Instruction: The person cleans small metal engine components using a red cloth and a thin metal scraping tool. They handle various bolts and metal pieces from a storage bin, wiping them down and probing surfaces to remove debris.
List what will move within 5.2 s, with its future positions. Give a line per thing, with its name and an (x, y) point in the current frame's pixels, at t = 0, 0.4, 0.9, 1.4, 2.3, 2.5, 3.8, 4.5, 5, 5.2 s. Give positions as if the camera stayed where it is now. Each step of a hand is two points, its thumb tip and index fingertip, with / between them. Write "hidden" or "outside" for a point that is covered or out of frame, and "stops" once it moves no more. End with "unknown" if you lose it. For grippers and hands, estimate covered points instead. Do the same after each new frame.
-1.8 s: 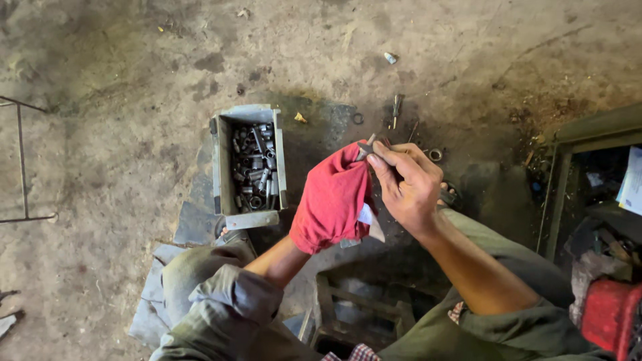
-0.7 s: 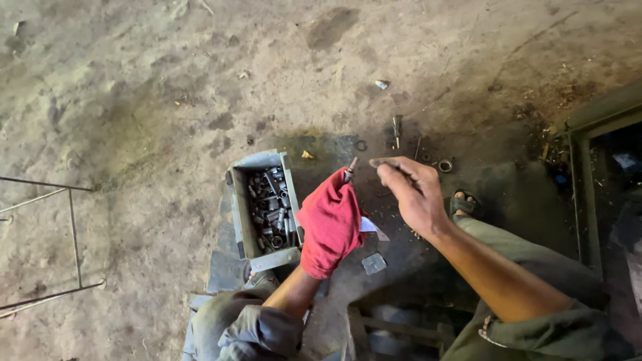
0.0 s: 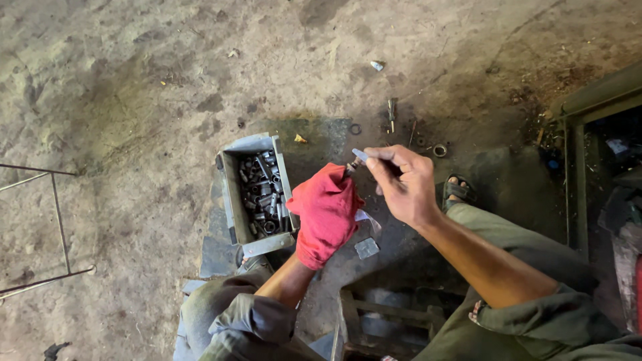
collared metal shaft: (353, 165) (356, 164) (352, 171) (346, 159) (378, 157) (376, 163) (356, 152) (354, 151) (356, 150) (360, 149)
thin metal scraping blade: (366, 158) (369, 155) (362, 164) (374, 152) (401, 132) (393, 138) (361, 155) stops
left hand: (358, 184)/(353, 179) (357, 183)/(352, 185) (351, 195)/(342, 196) (345, 186)/(340, 187) (343, 184)/(347, 180) (360, 203)/(361, 191) (355, 190)/(360, 179) (360, 200)/(351, 192) (349, 187)/(350, 193) (344, 186)/(346, 194)
right hand: (371, 161)/(367, 154) (372, 159)/(370, 152) (367, 165)/(364, 158) (378, 161)/(375, 148) (408, 136)/(404, 126) (398, 141)/(394, 130) (367, 163)/(371, 158) (367, 167)/(373, 172) stops

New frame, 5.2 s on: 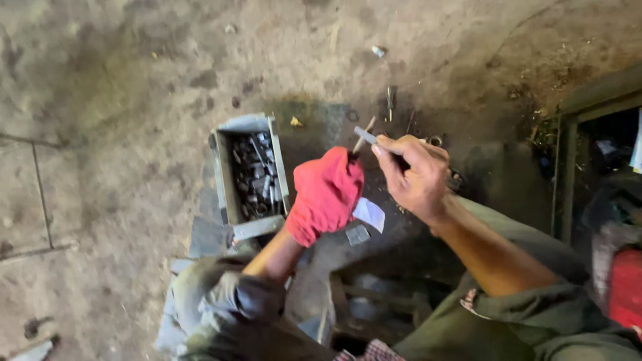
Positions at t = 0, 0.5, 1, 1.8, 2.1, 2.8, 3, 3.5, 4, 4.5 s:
thin metal scraping blade: (369, 138) (368, 142) (369, 148) (358, 169) (368, 155) (361, 174) (353, 170) (366, 156) (372, 143) (369, 166)
left hand: (345, 173)/(347, 181) (351, 181)/(359, 177) (352, 184)/(358, 180) (364, 190)/(362, 184) (355, 185)/(360, 185) (356, 178)/(358, 169) (363, 186)/(359, 170) (363, 181)/(357, 179) (359, 189)/(351, 183) (364, 196)/(365, 180)
right hand: (372, 154)/(380, 158) (373, 157)/(379, 155) (375, 159)/(382, 158) (370, 167)/(376, 170) (372, 165)/(377, 163) (364, 178)/(367, 171) (363, 180)/(364, 173) (369, 169)/(372, 163) (374, 165)/(381, 163) (373, 162)/(378, 160)

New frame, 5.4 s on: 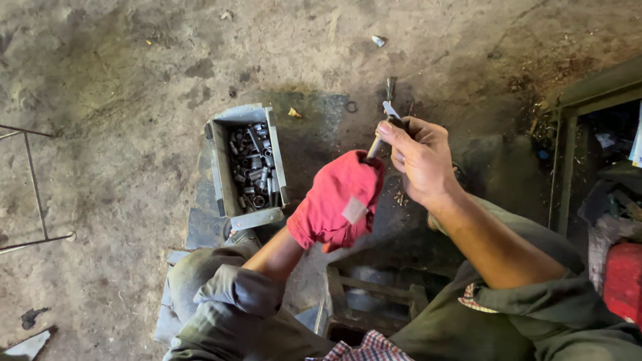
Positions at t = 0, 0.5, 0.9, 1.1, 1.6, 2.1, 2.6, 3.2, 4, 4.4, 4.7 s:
collared metal shaft: (377, 144) (357, 126) (362, 133) (361, 137) (357, 136) (357, 133) (359, 133) stops
thin metal scraping blade: (392, 113) (404, 114) (371, 151) (354, 157) (364, 160) (369, 154) (371, 142) (361, 161) (366, 159) (359, 166) (361, 163)
left hand: (376, 182)/(377, 179) (358, 160)/(364, 160) (369, 190)/(363, 171) (372, 187)/(371, 164) (373, 183)/(363, 178) (368, 180)/(362, 170) (364, 197)/(357, 183) (369, 187)/(363, 173) (367, 175)/(359, 170) (367, 185)/(360, 170) (369, 185)/(366, 163)
right hand: (387, 125)/(386, 134) (402, 122)/(391, 115) (371, 154)/(375, 153) (364, 155)/(369, 153) (367, 154)/(373, 153) (367, 160)/(372, 160) (370, 160)/(376, 160) (368, 154)/(376, 154) (367, 162)/(374, 159) stops

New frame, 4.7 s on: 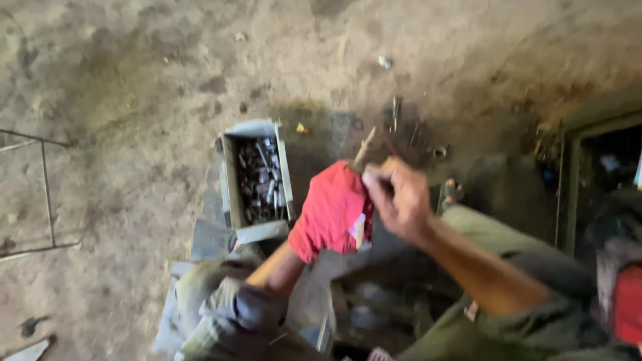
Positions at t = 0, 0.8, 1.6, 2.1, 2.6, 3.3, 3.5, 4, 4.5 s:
red cloth: (332, 210) (333, 205) (331, 216) (335, 223) (338, 219) (341, 211) stops
collared metal shaft: (364, 147) (366, 142) (363, 156) (366, 161) (373, 161) (375, 150) (362, 141) (362, 144) (366, 144)
thin metal scraping blade: (366, 171) (377, 152) (362, 178) (359, 185) (393, 138) (401, 124) (379, 152) (378, 158) (378, 148)
left hand: (373, 193)/(370, 172) (371, 198)/(368, 182) (373, 199)/(375, 180) (369, 192)/(371, 192) (361, 186)/(367, 185) (373, 191)/(373, 175) (364, 182)/(366, 170) (365, 185)/(365, 181) (353, 183)/(364, 175)
right hand: (368, 170)/(374, 168) (377, 164)/(383, 164) (371, 173)/(377, 173) (369, 184)/(373, 178) (402, 150)/(388, 145) (413, 131)/(396, 133) (391, 162)/(384, 147) (376, 167)/(376, 160) (386, 153)/(385, 147)

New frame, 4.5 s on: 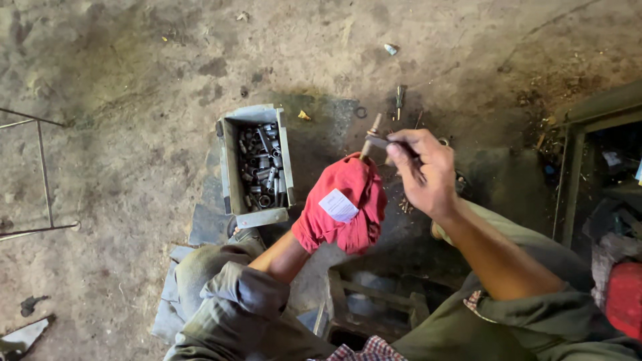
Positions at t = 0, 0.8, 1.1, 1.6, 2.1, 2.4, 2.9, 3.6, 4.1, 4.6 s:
red cloth: (342, 205) (341, 207) (339, 206) (336, 211) (337, 211) (335, 209) (333, 208) (338, 203) (329, 192) (344, 201)
collared metal shaft: (370, 136) (376, 143) (373, 142) (369, 142) (370, 144) (369, 141) (372, 143) (385, 161) (379, 162) (380, 182)
thin metal scraping blade: (382, 140) (384, 142) (381, 145) (382, 148) (382, 148) (376, 157) (378, 158) (407, 133) (401, 134) (397, 153)
left hand: (356, 176)/(367, 168) (367, 187)/(371, 181) (362, 182)/(367, 178) (360, 186)/(368, 181) (362, 188)/(367, 182) (361, 186)/(366, 182) (362, 192)/(366, 187) (376, 195)/(373, 195) (383, 171)/(388, 168) (377, 191)/(371, 188)
right hand: (390, 146)/(390, 140) (391, 154)/(396, 155) (388, 153)/(392, 152) (387, 158)/(392, 156) (385, 162)/(390, 160) (382, 158)/(388, 156) (384, 157)/(389, 156) (401, 143)/(393, 143) (389, 145)/(388, 150) (376, 163)/(378, 166)

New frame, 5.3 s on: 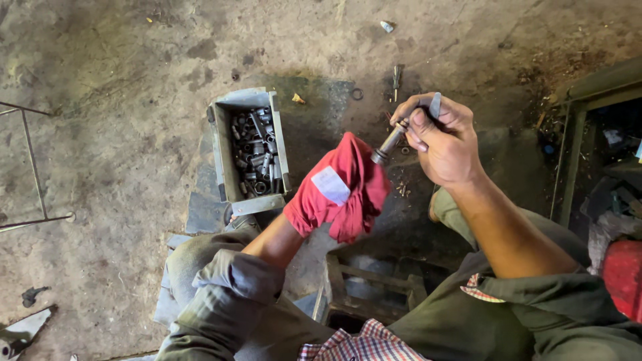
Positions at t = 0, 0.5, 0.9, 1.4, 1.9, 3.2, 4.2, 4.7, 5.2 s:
collared metal shaft: (390, 141) (383, 137) (402, 162) (369, 158) (368, 124) (365, 149) (379, 144) (388, 136) (383, 145)
thin metal scraping blade: (433, 107) (430, 120) (422, 115) (386, 129) (408, 120) (373, 162) (370, 162) (378, 155) (375, 162)
left hand: (368, 171)/(367, 170) (382, 168)/(377, 167) (388, 190)/(384, 182) (373, 177)/(386, 161) (361, 149)/(376, 137) (368, 169)/(371, 166) (367, 178)/(374, 163) stops
right hand: (414, 112)/(406, 112) (403, 120)/(396, 116) (400, 127)/(386, 117) (364, 150)/(357, 140) (386, 129)/(376, 112) (371, 167)/(361, 154) (369, 165)/(369, 155) (375, 159)/(373, 147) (374, 165)/(371, 152)

